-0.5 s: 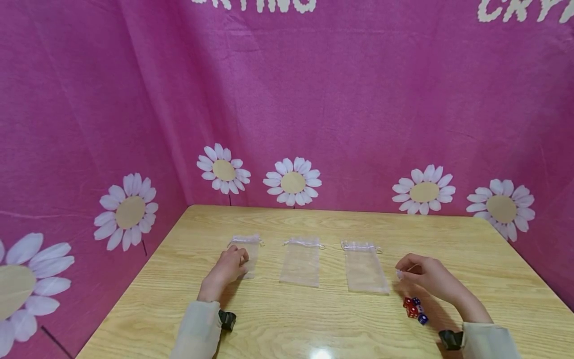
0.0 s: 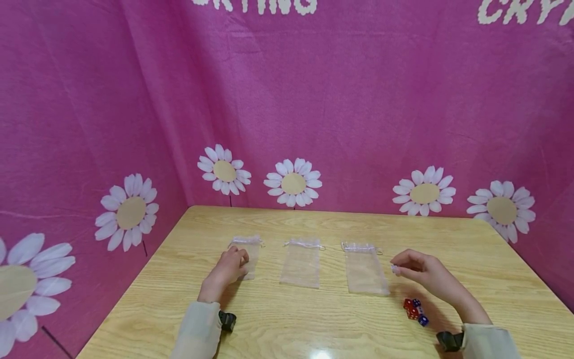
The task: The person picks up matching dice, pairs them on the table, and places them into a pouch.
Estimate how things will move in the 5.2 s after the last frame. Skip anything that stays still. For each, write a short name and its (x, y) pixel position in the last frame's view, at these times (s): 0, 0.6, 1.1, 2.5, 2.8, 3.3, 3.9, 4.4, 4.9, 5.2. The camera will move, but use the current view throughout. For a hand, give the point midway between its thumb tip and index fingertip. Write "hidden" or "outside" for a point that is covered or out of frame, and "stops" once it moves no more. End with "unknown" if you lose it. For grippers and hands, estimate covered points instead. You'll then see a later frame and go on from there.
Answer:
white die: (396, 269) (387, 264) (365, 270) (319, 298) (314, 308) (312, 317) stops
right hand: (391, 262) (385, 258) (365, 264) (317, 293) (311, 303) (309, 315) (307, 316) (326, 301) (367, 292) (401, 292)

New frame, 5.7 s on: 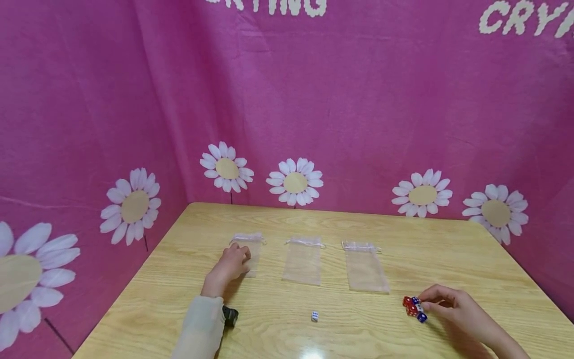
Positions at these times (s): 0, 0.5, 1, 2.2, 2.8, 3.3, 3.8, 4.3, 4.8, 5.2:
white die: (419, 308) (418, 308) (418, 307) (425, 297) (422, 294) (380, 291) (349, 293) (331, 306) (326, 315) (327, 315)
right hand: (418, 295) (416, 300) (414, 302) (422, 293) (422, 290) (381, 286) (352, 288) (333, 302) (327, 311) (328, 311)

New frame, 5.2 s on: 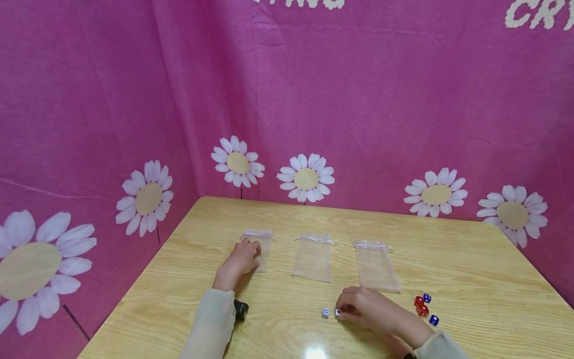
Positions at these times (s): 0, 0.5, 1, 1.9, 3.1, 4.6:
sheer white drawstring pouch: (256, 250) (256, 250) (259, 249) (276, 239) (327, 255) (311, 270)
left hand: (264, 255) (263, 255) (265, 252) (280, 238) (321, 259) (305, 252)
right hand: (339, 309) (340, 307) (339, 293) (332, 279) (335, 253) (326, 267)

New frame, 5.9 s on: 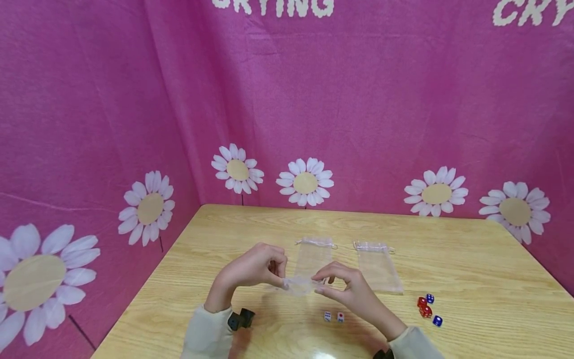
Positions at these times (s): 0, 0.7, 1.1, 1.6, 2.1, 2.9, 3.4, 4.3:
white die: (340, 317) (340, 317) (340, 317) (340, 315) (340, 305) (336, 286) (320, 286) (285, 291)
right hand: (317, 279) (338, 282) (336, 302) (338, 311) (339, 303) (338, 282) (323, 282) (320, 286)

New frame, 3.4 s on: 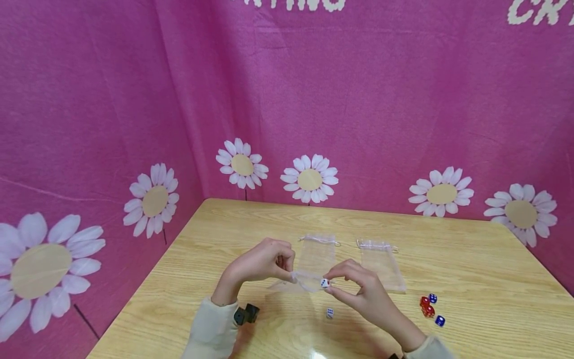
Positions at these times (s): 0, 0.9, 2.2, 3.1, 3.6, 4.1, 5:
white die: (329, 313) (329, 313) (330, 312) (345, 278) (335, 281) (317, 282) (312, 299)
white die: (325, 283) (289, 288) (287, 288) (288, 287) (288, 287) (289, 287) (306, 301)
sheer white drawstring pouch: (299, 283) (298, 287) (296, 286) (296, 285) (296, 284) (296, 284) (314, 287)
left hand: (295, 274) (295, 277) (291, 274) (292, 273) (293, 272) (294, 272) (307, 271)
right hand: (328, 279) (325, 283) (329, 310) (345, 274) (337, 276) (319, 278) (342, 273)

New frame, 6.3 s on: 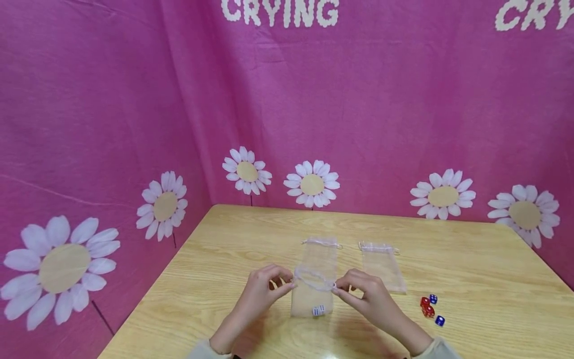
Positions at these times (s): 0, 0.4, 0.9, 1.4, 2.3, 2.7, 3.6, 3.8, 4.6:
white die: (321, 309) (320, 309) (321, 309) (323, 311) (298, 298) (278, 282) stops
white die: (315, 311) (313, 310) (316, 311) (317, 310) (292, 298) (273, 281) stops
sheer white drawstring pouch: (313, 293) (312, 292) (313, 294) (314, 293) (290, 282) (270, 267) stops
left hand: (298, 278) (297, 277) (286, 275) (276, 273) (253, 260) (234, 252) (243, 236) (245, 237) (269, 241)
right hand: (335, 287) (336, 286) (343, 281) (354, 277) (337, 263) (310, 246) (303, 240) (301, 241) (317, 248)

